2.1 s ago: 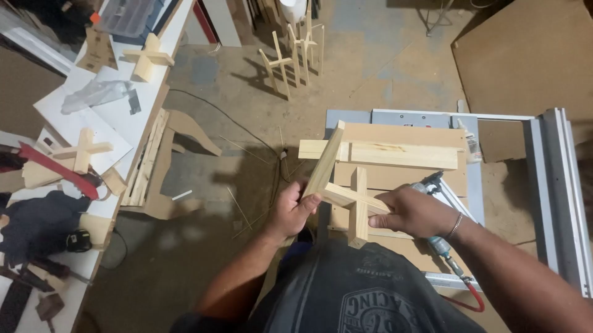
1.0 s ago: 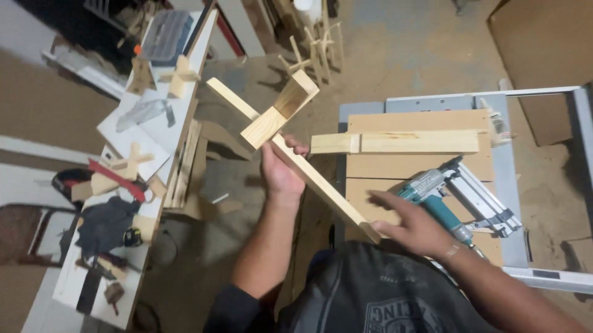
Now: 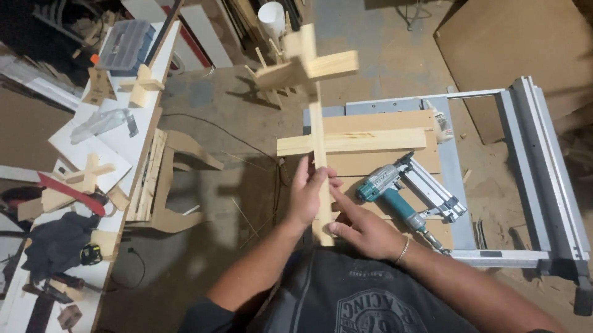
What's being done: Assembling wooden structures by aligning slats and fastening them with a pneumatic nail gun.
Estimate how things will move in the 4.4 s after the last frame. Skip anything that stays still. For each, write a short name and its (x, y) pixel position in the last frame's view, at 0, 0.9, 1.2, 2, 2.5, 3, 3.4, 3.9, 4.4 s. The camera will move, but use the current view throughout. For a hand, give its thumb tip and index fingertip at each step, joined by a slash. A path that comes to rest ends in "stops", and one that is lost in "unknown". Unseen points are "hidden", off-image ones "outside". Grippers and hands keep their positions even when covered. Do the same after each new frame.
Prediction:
wooden cross with attached leg: (313, 97) (350, 212) (338, 206) (335, 191) (323, 182) (306, 176) (303, 174) (300, 175) (298, 176)
teal pneumatic nail gun: (398, 192) (398, 192) (398, 192) (431, 191) (442, 229) (393, 210) (391, 203) stops
left hand: (324, 170)/(319, 156) (236, 205)/(287, 226) (246, 195)/(266, 200) (321, 228)/(316, 229) (344, 257)/(335, 254) (312, 248)/(307, 245) (304, 244)/(299, 242) (299, 244)/(298, 242) (296, 244)/(297, 243)
right hand: (330, 227)/(331, 188) (361, 211)/(375, 209) (343, 220)/(349, 208) (427, 214)/(451, 189) (444, 256)/(446, 252) (392, 232)/(404, 240) (395, 226)/(400, 210) (389, 227)/(398, 234) (385, 228)/(394, 234)

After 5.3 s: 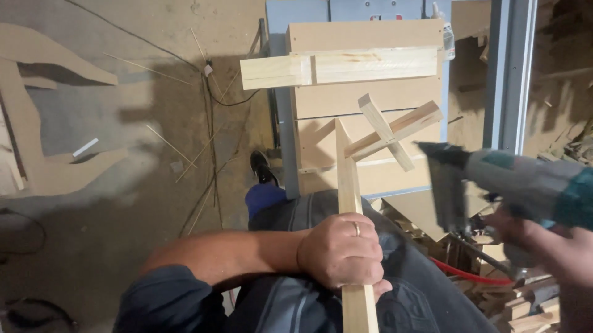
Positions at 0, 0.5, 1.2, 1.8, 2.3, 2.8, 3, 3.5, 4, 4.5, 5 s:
wooden cross with attached leg: (347, 159) (356, 176) (320, 166) (316, 138) (318, 140) (285, 194) (288, 190) (306, 183) (333, 128) (395, 150) (387, 165)
teal pneumatic nail gun: (510, 185) (437, 149) (396, 128) (411, 146) stops
left hand: (391, 288)/(372, 272) (400, 296)/(380, 279) (397, 278)/(403, 258) (417, 230)/(413, 231) (313, 213)/(308, 200) (302, 227)/(317, 190) (301, 229)/(323, 206) (335, 244)/(327, 199) (399, 239)/(400, 201) (402, 192)/(380, 175) (388, 178)/(361, 180)
right hand: (499, 220)/(497, 215) (429, 154)/(443, 147) (374, 154)/(396, 120) (438, 233)/(398, 210) (423, 287)/(402, 226) (408, 295)/(388, 240) (407, 290)/(386, 229) (415, 259)/(393, 215) (377, 212)/(378, 199) (413, 176)/(421, 171) (390, 208)/(397, 208)

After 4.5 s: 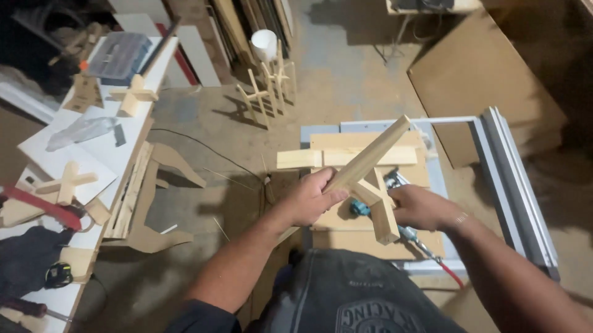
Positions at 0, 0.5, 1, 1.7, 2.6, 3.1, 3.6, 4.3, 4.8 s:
wooden cross with attached leg: (357, 183) (354, 195) (351, 193) (303, 178) (325, 194) (232, 183) (228, 204) (212, 201) (209, 204)
teal pneumatic nail gun: (394, 199) (394, 199) (394, 199) (394, 199) (394, 199) (388, 202) (384, 207) stops
left hand: (346, 192)/(339, 189) (347, 195)/(334, 202) (347, 188)/(333, 203) (297, 181)/(306, 189) (316, 196)/(315, 200) (215, 180)/(229, 188) (227, 210)/(229, 217) (201, 208)/(212, 211) (198, 212)/(209, 214)
right hand: (386, 216)/(395, 215) (365, 236)/(374, 240) (368, 236)/(371, 237) (369, 235)/(354, 222) (363, 233)/(362, 230) (382, 200)/(386, 190) (348, 173)/(349, 169) (354, 167)/(355, 163) (355, 166)/(358, 161)

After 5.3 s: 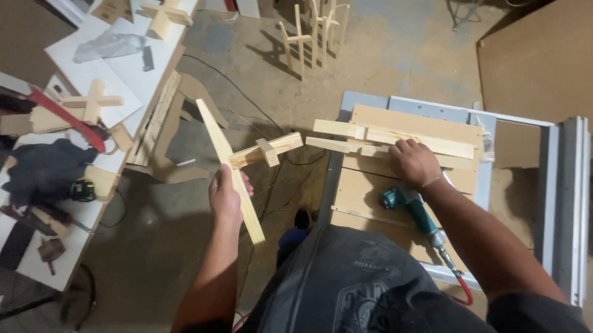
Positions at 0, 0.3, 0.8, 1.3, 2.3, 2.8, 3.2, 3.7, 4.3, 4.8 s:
wooden cross with attached leg: (236, 161) (232, 154) (277, 130) (309, 129) (364, 87) (355, 126) (371, 168) (362, 153) (348, 60) (375, 81)
notched tapered wooden slat: (385, 152) (428, 104) (413, 145) (422, 152) (449, 106) (490, 139) (444, 177) (421, 157) (410, 97) (447, 106)
left hand: (221, 166)/(239, 171) (220, 157)/(232, 161) (265, 131)/(281, 150) (290, 132)/(303, 148) (350, 92)/(356, 109) (338, 134)/(344, 118) (367, 157)/(375, 170) (349, 146)/(354, 138) (351, 67)/(347, 54) (377, 85)/(372, 69)
right hand: (392, 164)/(394, 153) (431, 136)/(443, 126) (405, 176)/(410, 155) (413, 177)/(428, 153) (432, 130)/(458, 101) (487, 159)/(496, 132) (450, 198)/(454, 159) (416, 165)/(409, 137) (415, 106)/(433, 69) (454, 105)/(444, 103)

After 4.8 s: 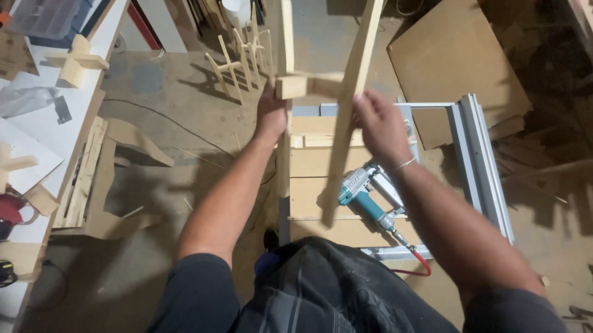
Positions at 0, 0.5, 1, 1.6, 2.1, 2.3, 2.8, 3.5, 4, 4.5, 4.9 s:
wooden cross with attached leg: (291, 88) (336, 113) (414, 146) (363, 166) (347, 169) stops
notched tapered wooden slat: (350, 97) (408, 72) (480, 127) (408, 147) (384, 145) (385, 148) (383, 143) (390, 144) (389, 142) (393, 145) (391, 150)
teal pneumatic nail gun: (369, 196) (369, 196) (388, 198) (372, 224) (362, 225) (353, 225) stops
left hand: (292, 91)/(286, 78) (332, 119)/(333, 114) (374, 207)/(377, 209) (371, 240)/(368, 240) (354, 247)/(351, 244) (345, 185)/(345, 189) (342, 155)/(339, 145) (344, 156)/(340, 149) (348, 156)/(342, 147) (338, 157)/(341, 145) (348, 165)/(341, 159)
right hand: (353, 94)/(348, 96) (400, 87)/(416, 96) (460, 135)/(499, 150) (382, 152)/(383, 145) (353, 155)/(353, 145) (352, 158)/(353, 144) (367, 169)/(379, 176) (341, 165)/(350, 164) (358, 172)/(366, 174) (349, 157)/(359, 150) (424, 155)/(433, 156)

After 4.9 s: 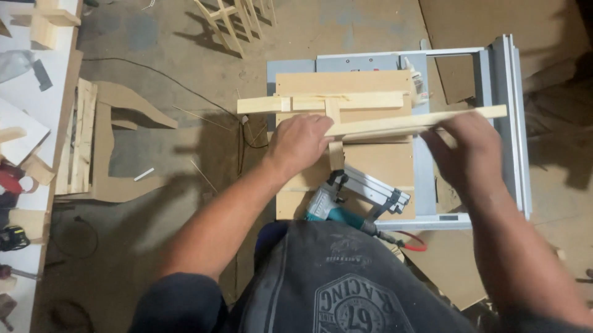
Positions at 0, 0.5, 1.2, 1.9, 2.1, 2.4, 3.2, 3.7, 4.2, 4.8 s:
wooden cross with attached leg: (335, 144) (338, 120) (337, 110) (335, 113) (334, 119) (337, 130) (335, 143) (337, 145) (331, 152) (324, 153)
notched tapered wooden slat: (385, 125) (389, 123) (391, 114) (391, 112) (393, 114) (394, 113) (387, 117) (383, 117) (347, 124) (335, 125)
teal pneumatic nail gun: (345, 202) (345, 202) (345, 202) (345, 202) (345, 202) (345, 202) (350, 207) (431, 222) (386, 164) (370, 162)
left hand: (334, 142)/(326, 136) (332, 136)/(332, 130) (325, 123)/(331, 119) (330, 125)/(330, 121) (329, 129)/(330, 122) (328, 131)/(327, 122) (331, 135)/(327, 124) (337, 129)/(323, 126) (331, 131)/(319, 135) (312, 129)/(314, 140)
right hand: (425, 131)/(435, 133) (362, 178)/(367, 178) (333, 146)/(347, 117) (328, 153)/(342, 118) (340, 152)/(349, 129) (355, 202)/(361, 199) (347, 235)/(350, 194) (420, 266)/(429, 263) (373, 147)/(379, 160) (356, 138)/(362, 149)

